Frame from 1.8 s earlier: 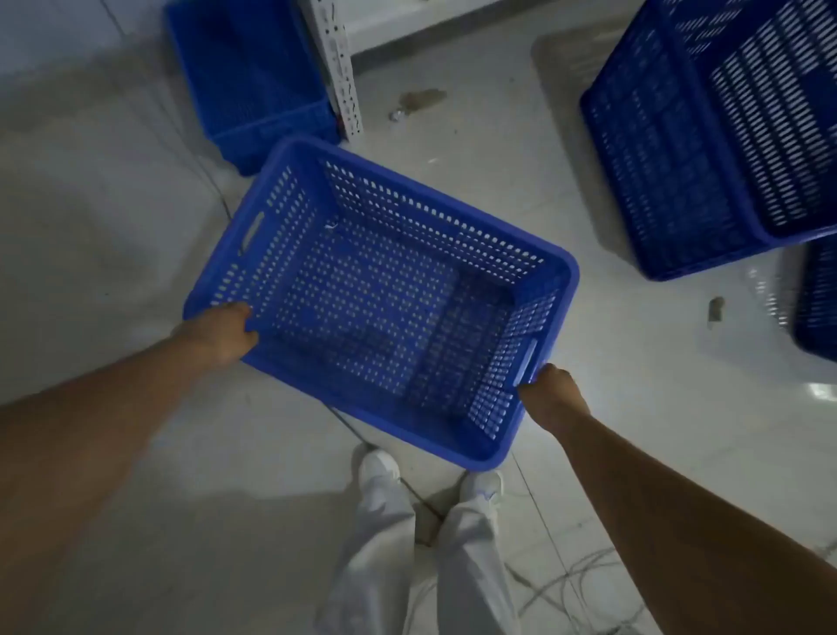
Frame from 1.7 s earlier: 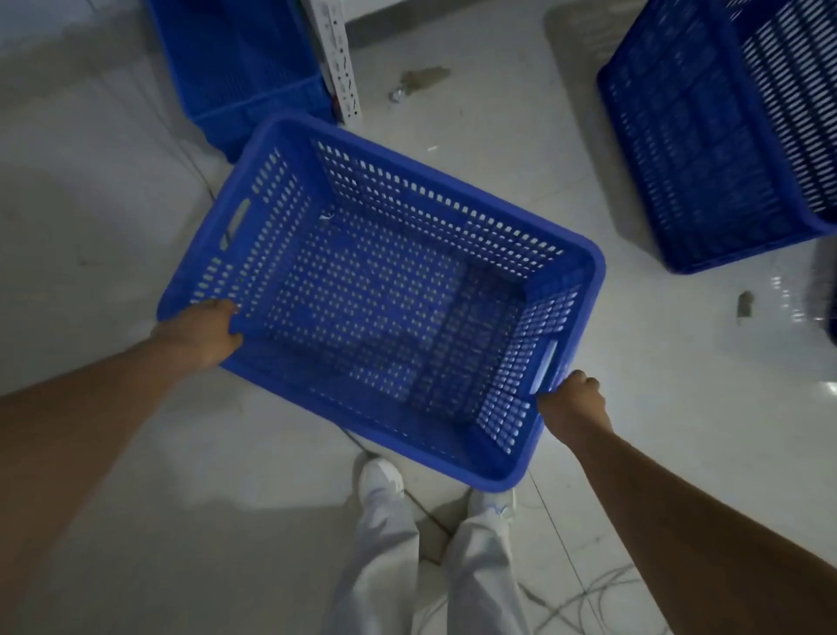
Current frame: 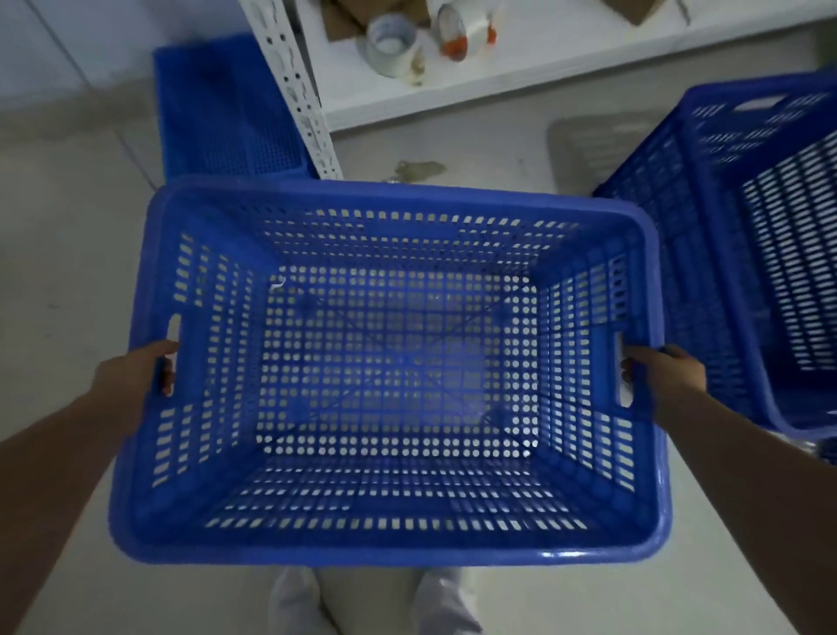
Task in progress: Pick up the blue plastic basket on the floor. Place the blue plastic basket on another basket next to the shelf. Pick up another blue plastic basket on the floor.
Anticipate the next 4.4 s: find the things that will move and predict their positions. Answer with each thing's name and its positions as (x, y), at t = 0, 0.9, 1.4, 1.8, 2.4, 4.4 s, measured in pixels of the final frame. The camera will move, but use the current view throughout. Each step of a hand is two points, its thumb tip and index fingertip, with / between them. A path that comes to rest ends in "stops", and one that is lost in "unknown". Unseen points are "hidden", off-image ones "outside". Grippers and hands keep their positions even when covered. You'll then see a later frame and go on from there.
blue perforated plastic basket: (395, 371) (407, 256) (406, 254) (404, 265) (332, 275) (332, 275)
blue perforated plastic basket: (752, 249) (752, 249) (752, 249) (752, 249) (752, 249) (616, 298)
left hand: (177, 342)/(170, 356) (227, 270)/(232, 281) (240, 285)/(232, 304) (251, 267)/(231, 279) (555, 183)/(543, 195) (781, 96)/(749, 100)
right hand: (626, 351)/(630, 354) (577, 186)/(588, 184) (557, 164)/(561, 166) unknown

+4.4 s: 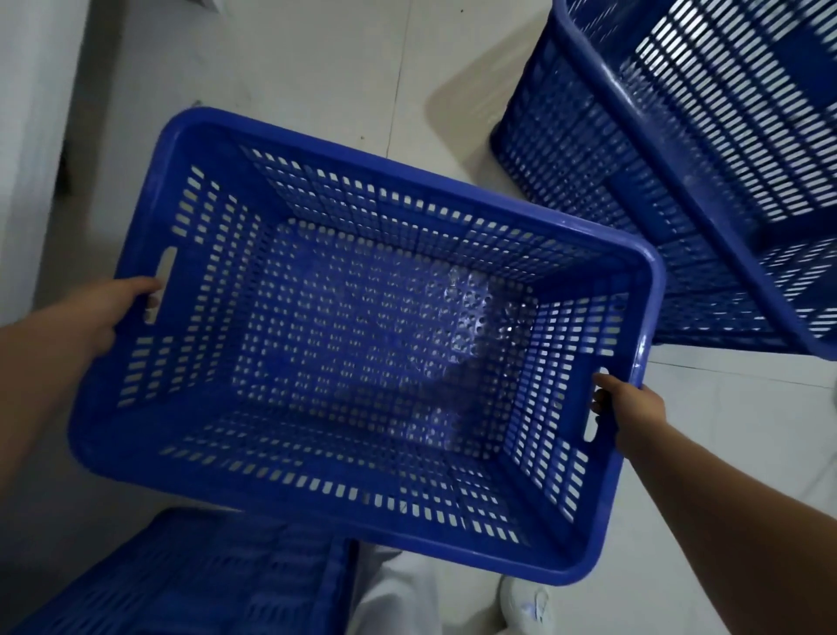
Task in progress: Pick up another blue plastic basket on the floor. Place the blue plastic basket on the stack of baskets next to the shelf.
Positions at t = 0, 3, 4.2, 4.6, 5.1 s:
blue perforated plastic basket: (377, 347) hidden outside outside outside

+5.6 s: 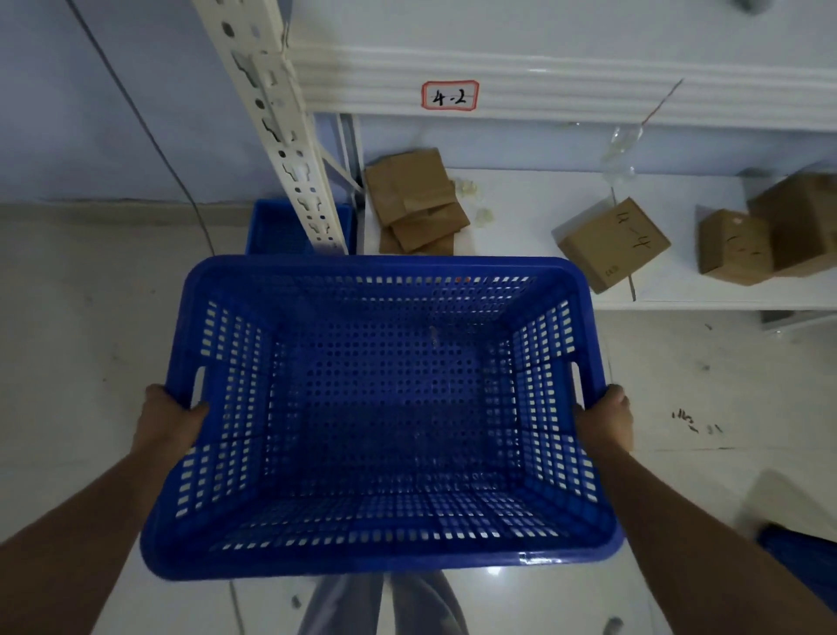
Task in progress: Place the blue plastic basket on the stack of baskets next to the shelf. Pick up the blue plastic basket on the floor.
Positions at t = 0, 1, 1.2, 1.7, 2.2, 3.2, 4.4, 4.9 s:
blue perforated plastic basket: (387, 412) (391, 397) (394, 402) (389, 455) (389, 455) hidden hidden hidden
left hand: (210, 405)/(178, 399) (370, 532)/(354, 522) (369, 532)/(352, 524) (350, 511)/(314, 526) (593, 572)/(531, 540) outside outside outside
right hand: (573, 408)/(601, 396) (399, 545)/(414, 548) (398, 545)/(415, 555) (478, 504)/(487, 541) outside outside outside outside

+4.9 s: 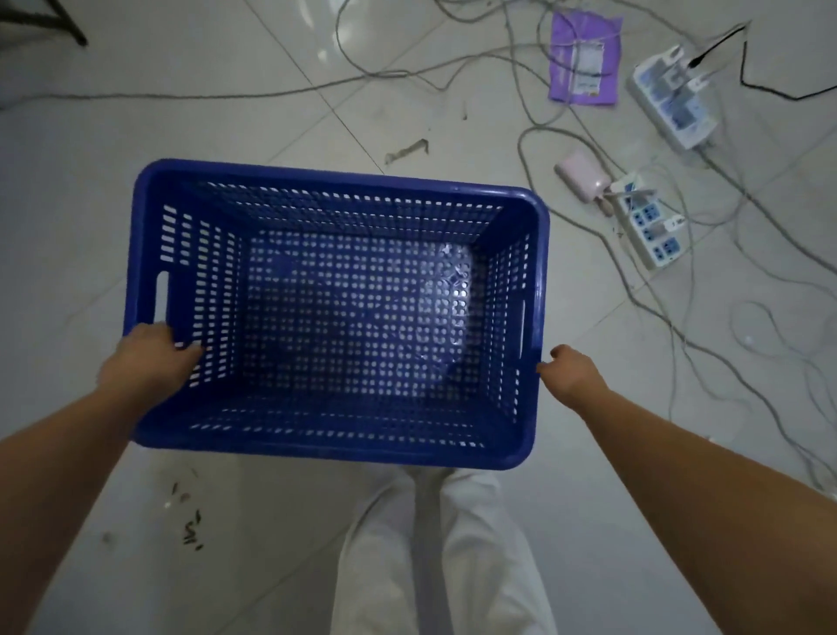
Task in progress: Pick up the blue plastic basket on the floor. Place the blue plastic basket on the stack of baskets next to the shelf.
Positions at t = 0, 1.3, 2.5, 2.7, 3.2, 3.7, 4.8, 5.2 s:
blue perforated plastic basket: (340, 314) (371, 339) hidden hidden hidden hidden hidden hidden
left hand: (196, 344)/(172, 350) (81, 309)/(87, 327) unknown
right hand: (540, 364)/(550, 359) (604, 314)/(609, 319) unknown

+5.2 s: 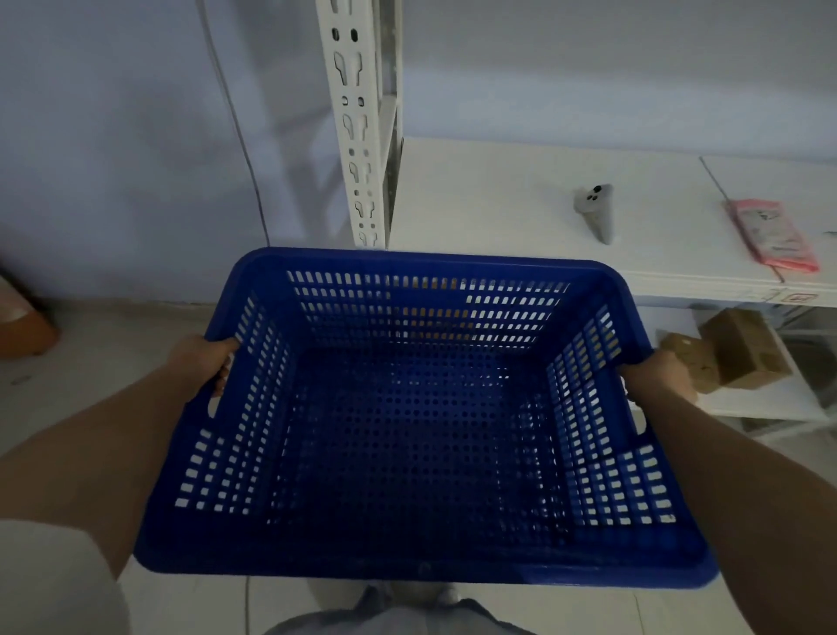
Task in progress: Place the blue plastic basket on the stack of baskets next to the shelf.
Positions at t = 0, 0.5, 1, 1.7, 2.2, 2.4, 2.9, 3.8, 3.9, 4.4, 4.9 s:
blue perforated plastic basket: (426, 412) (427, 403) (426, 429) (426, 421) (422, 411) (424, 411) (421, 404) (421, 404) (421, 404) (423, 412) (420, 405)
left hand: (237, 347)/(227, 360) (237, 342)/(226, 354) (232, 365)/(221, 380) (234, 357)/(223, 371) (242, 340)/(232, 356) (241, 337)/(232, 353) (309, 427)/(284, 412) (402, 492)/(375, 523) (401, 490)/(373, 519) (406, 507)/(379, 546) (421, 547)/(391, 532)
right hand: (622, 370)/(632, 372) (621, 363)/(634, 366) (625, 385)/(639, 392) (626, 382)/(632, 390) (620, 377)/(630, 383) (620, 378)/(634, 378) (528, 444)/(545, 419) (465, 494)/(490, 542) (466, 492)/(492, 541) (454, 519)/(483, 565) (488, 601)/(483, 573)

